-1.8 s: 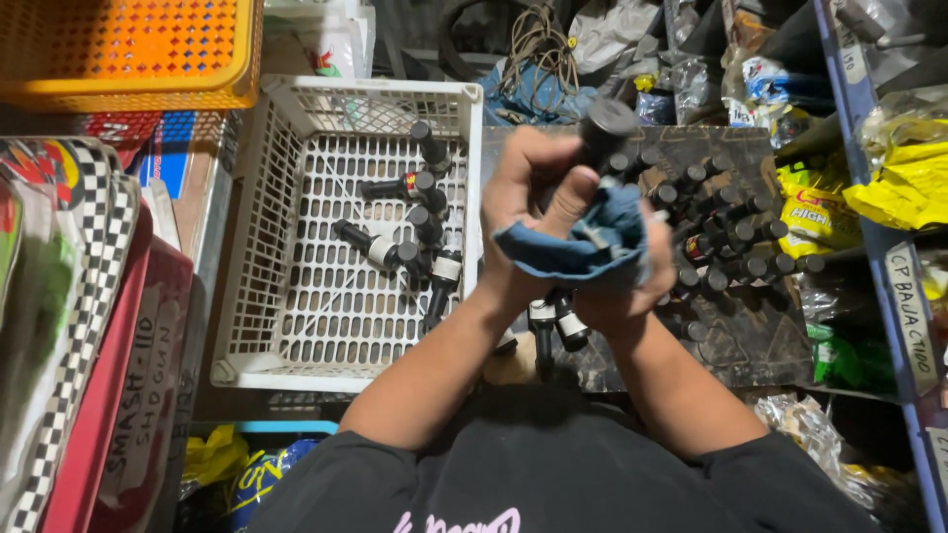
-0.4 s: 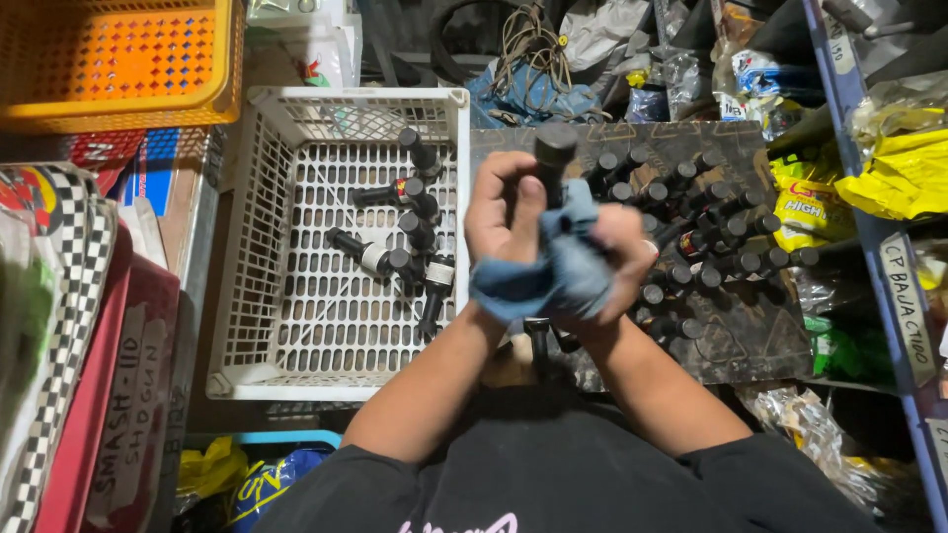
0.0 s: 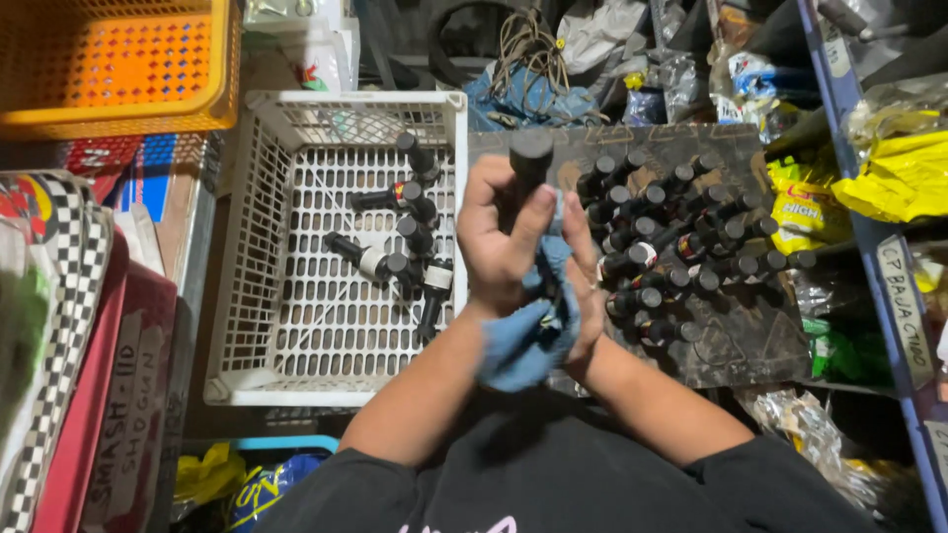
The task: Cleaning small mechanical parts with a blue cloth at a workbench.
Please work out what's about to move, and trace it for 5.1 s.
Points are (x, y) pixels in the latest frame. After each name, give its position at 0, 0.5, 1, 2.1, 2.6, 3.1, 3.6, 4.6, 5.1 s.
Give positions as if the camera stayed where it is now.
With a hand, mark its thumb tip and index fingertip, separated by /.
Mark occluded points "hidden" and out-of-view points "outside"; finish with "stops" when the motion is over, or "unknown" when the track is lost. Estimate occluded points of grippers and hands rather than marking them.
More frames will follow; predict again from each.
blue cloth: (533, 323) (551, 299) (572, 272) (461, 268) (373, 217) (383, 221) (414, 217) (637, 238) (646, 241)
small black bottle: (526, 181) (543, 201) (571, 189) (438, 168) (348, 198) hidden hidden (400, 209) (400, 209)
left hand: (557, 197)/(537, 195) (589, 215)/(548, 189) (569, 200)/(577, 181) (419, 185)/(424, 161) (379, 202)/(334, 168) (391, 235)/(367, 200) (416, 236)/(392, 192) (619, 268)/(628, 215) (637, 269)/(646, 218)
right hand: (543, 266)/(548, 246) (552, 258)/(568, 224) (574, 226)/(590, 166) (451, 249)/(438, 187) (368, 207)/(345, 164) (409, 217)/(378, 189) (423, 210)/(408, 189) (648, 239)/(652, 216) (656, 241)/(662, 222)

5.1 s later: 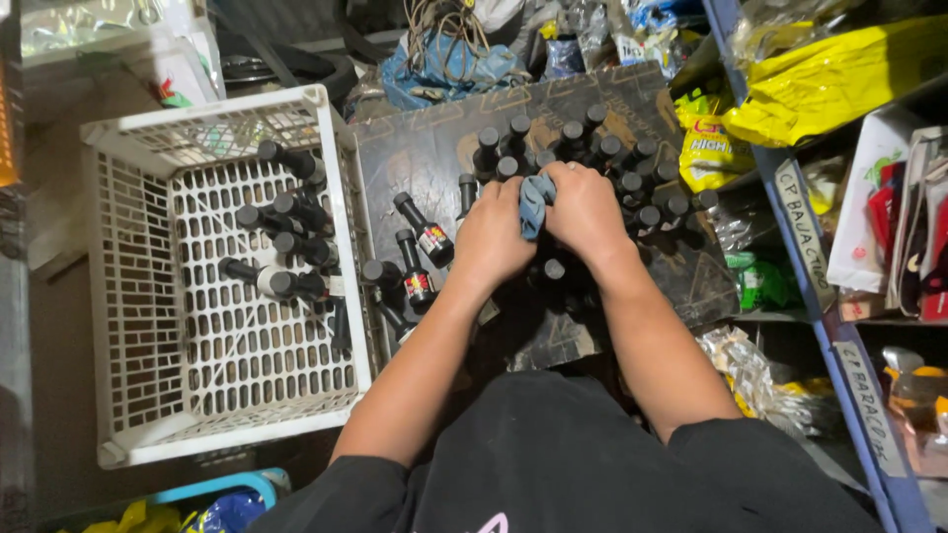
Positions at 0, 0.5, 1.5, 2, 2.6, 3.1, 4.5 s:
blue cloth: (533, 203) (524, 208) (473, 217) (428, 232) (434, 229) (444, 199) (411, 241)
small black bottle: hidden hidden (453, 164) (428, 155) (428, 152) (437, 159) (401, 144)
left hand: (518, 236)/(518, 182) (504, 202)/(517, 172) (442, 196)/(442, 133) (420, 188)/(418, 131) (424, 182)/(426, 128) (413, 183)/(422, 131) (395, 172)/(391, 112)
right hand: (542, 201)/(546, 180) (505, 186)/(517, 137) (479, 208)/(520, 145) (444, 211)/(451, 170) (439, 224)/(449, 195) (446, 195)/(453, 171) (414, 257)/(428, 208)

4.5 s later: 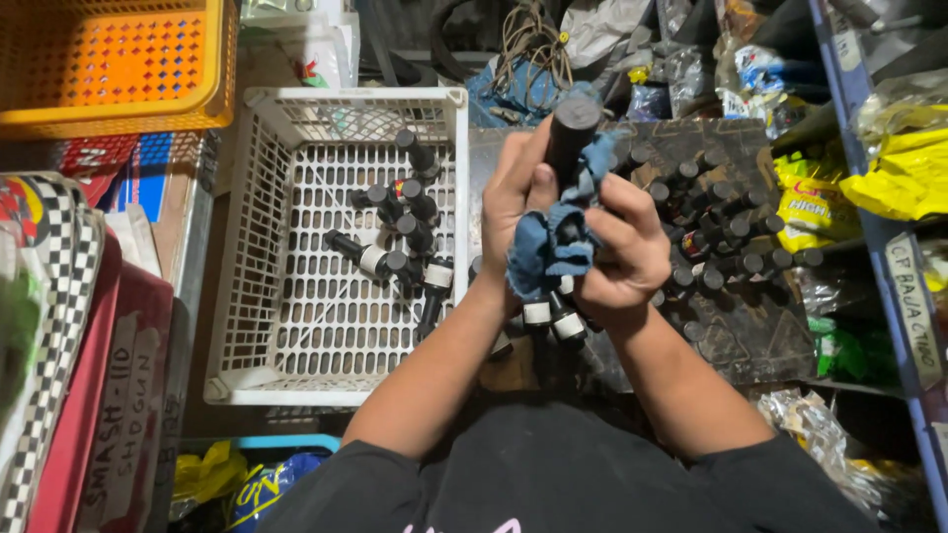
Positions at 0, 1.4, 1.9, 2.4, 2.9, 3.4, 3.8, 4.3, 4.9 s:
blue cloth: (557, 234) (569, 232) (571, 230) (537, 254) (566, 236) (550, 255) (579, 242) (527, 252) (570, 219)
small black bottle: (567, 145) (577, 158) (569, 163) (543, 167) (568, 173) (551, 177) (585, 178) (528, 162) (530, 147)
left hand: (557, 168)/(565, 115) (568, 178)/(579, 126) (554, 184)/(571, 129) (538, 186)/(553, 144) (545, 195)/(568, 162) (539, 196)/(542, 186) (562, 199)/(564, 186) (528, 179)/(535, 164) (556, 173)/(539, 152)
right hand: (559, 249)/(580, 207) (591, 215)/(601, 202) (573, 231)/(584, 222) (554, 242)/(565, 235) (569, 231)/(580, 223) (560, 240)/(571, 237) (581, 225)/(588, 232) (531, 241)/(547, 231) (567, 239)/(571, 213)

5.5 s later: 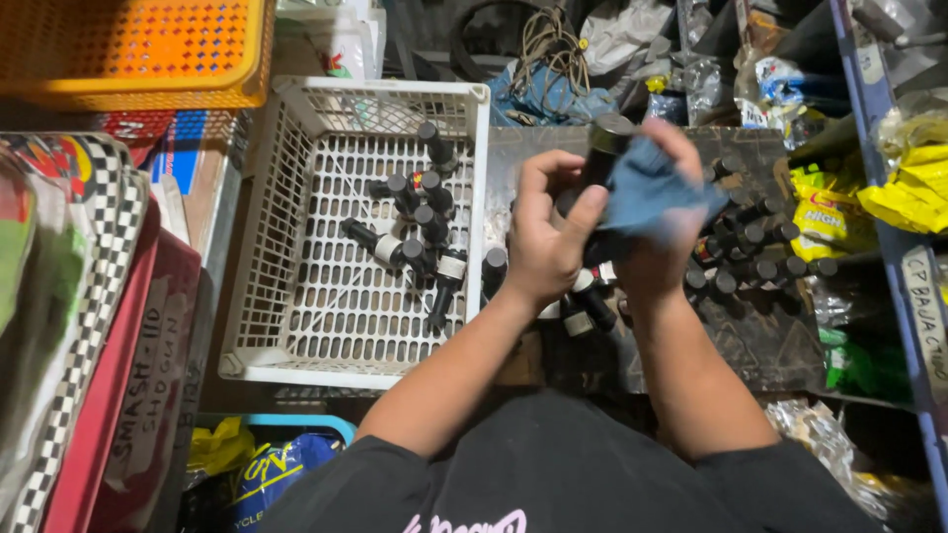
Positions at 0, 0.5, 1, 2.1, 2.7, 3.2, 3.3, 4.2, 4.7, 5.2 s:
blue cloth: (655, 192) (625, 214) (558, 263) (624, 161) (599, 196) (597, 202) (578, 224) (633, 189) (588, 236) (600, 213)
small black bottle: (595, 166) (577, 159) (545, 155) (563, 168) (565, 167) (569, 167) (559, 166) (591, 174) (580, 164) (559, 146)
left hand: (600, 189)/(582, 159) (564, 177)/(564, 153) (535, 168)/(570, 164) (588, 188)/(554, 160) (556, 179)/(559, 172) (560, 177)/(572, 170) (557, 182)/(562, 173) (594, 184)/(589, 174) (584, 171)/(586, 167) (580, 163)/(576, 151)
right hand: (578, 181)/(619, 146) (590, 214)/(590, 186) (570, 291)/(566, 213) (583, 188)/(599, 151) (568, 207)/(580, 183) (573, 212)/(586, 187) (558, 228)/(572, 207) (614, 203)/(609, 192) (584, 229)/(592, 221) (571, 205)/(606, 183)

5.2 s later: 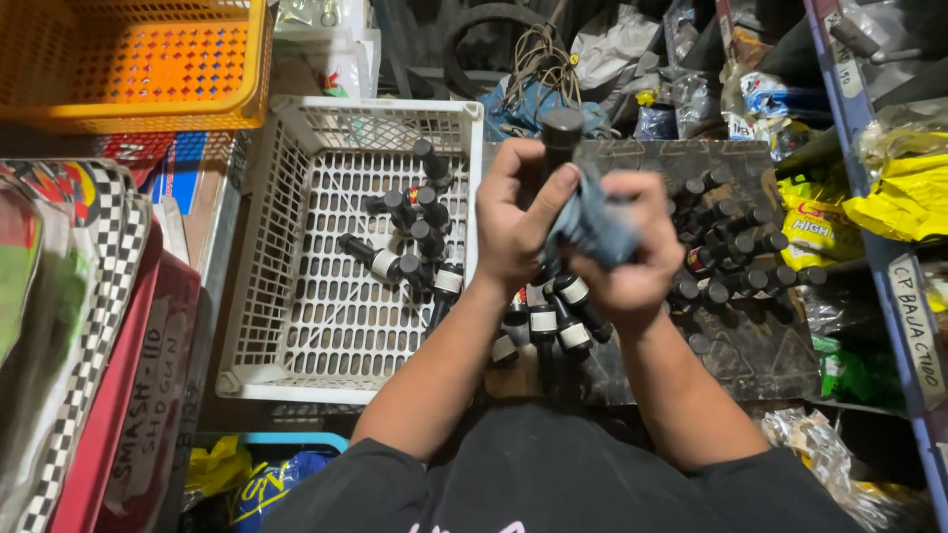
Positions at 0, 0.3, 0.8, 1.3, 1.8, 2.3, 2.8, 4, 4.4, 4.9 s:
blue cloth: (595, 222) (616, 215) (604, 198) (605, 203) (630, 179) (605, 219) (630, 174) (608, 217) (623, 230) (607, 217)
small black bottle: (555, 157) (593, 168) (569, 165) (564, 160) (572, 179) (564, 156) (586, 168) (581, 176) (604, 189) (580, 183)
left hand: (575, 173)/(571, 161) (589, 174)/(603, 161) (581, 174)/(563, 164) (600, 184)/(558, 172) (596, 191)/(564, 190) (587, 175)/(568, 172) (593, 187)/(584, 166) (585, 195)/(572, 171) (605, 208)/(589, 191) (584, 184)/(583, 186)
right hand: (567, 215)/(601, 193) (592, 211)/(612, 197) (581, 223)/(582, 193) (586, 222)/(590, 207) (603, 214)/(608, 208) (576, 236)/(589, 223) (607, 212)/(606, 203) (577, 225)/(591, 220) (600, 225)/(601, 201) (599, 223)/(589, 215)

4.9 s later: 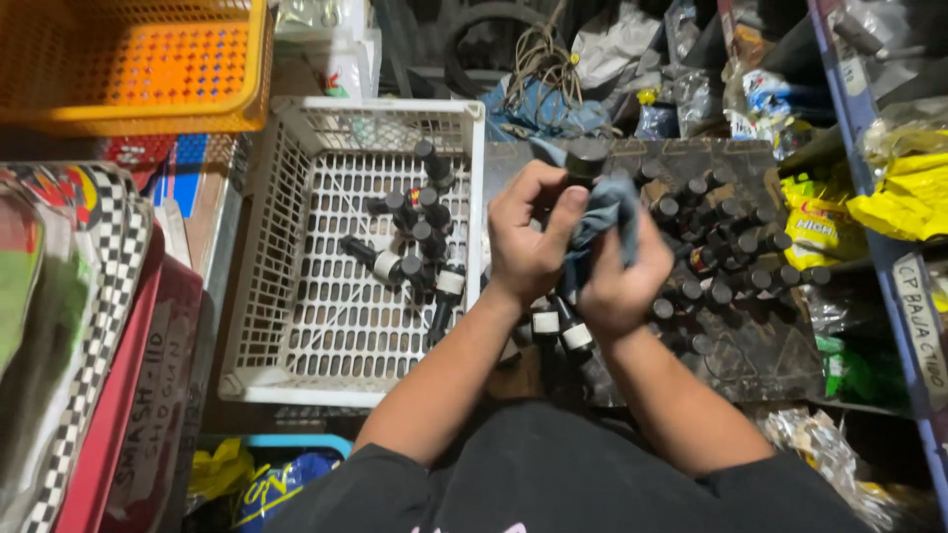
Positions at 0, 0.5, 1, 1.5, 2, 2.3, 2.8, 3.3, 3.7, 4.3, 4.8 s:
blue cloth: (604, 215) (544, 198) (476, 171) (488, 177) (643, 196) (644, 210) (653, 207) (677, 199) (600, 218) (612, 220) (614, 224)
small black bottle: (576, 181) (501, 157) (446, 158) (460, 182) stops
small black bottle: hidden hidden hidden hidden hidden hidden (629, 207) (632, 174) (582, 165) (598, 173) (586, 167)
left hand: (580, 182)/(580, 184) (509, 165)/(504, 147) (452, 179)/(435, 141) (471, 194)/(464, 156) (624, 200)/(626, 169) (643, 218)/(644, 189) (627, 220)/(638, 185) (617, 188)/(636, 147) (568, 182)/(587, 141) (589, 188)/(613, 151) (582, 180)/(604, 149)
right hand: (595, 222)/(586, 213) (523, 187)/(524, 156) (450, 163)/(448, 143) (476, 179)/(474, 166) (631, 194)/(630, 177) (637, 219)/(638, 186) (650, 219)/(650, 188) (659, 180)/(677, 148) (600, 256)/(622, 197) (592, 241)/(622, 197) (603, 240)/(615, 209)

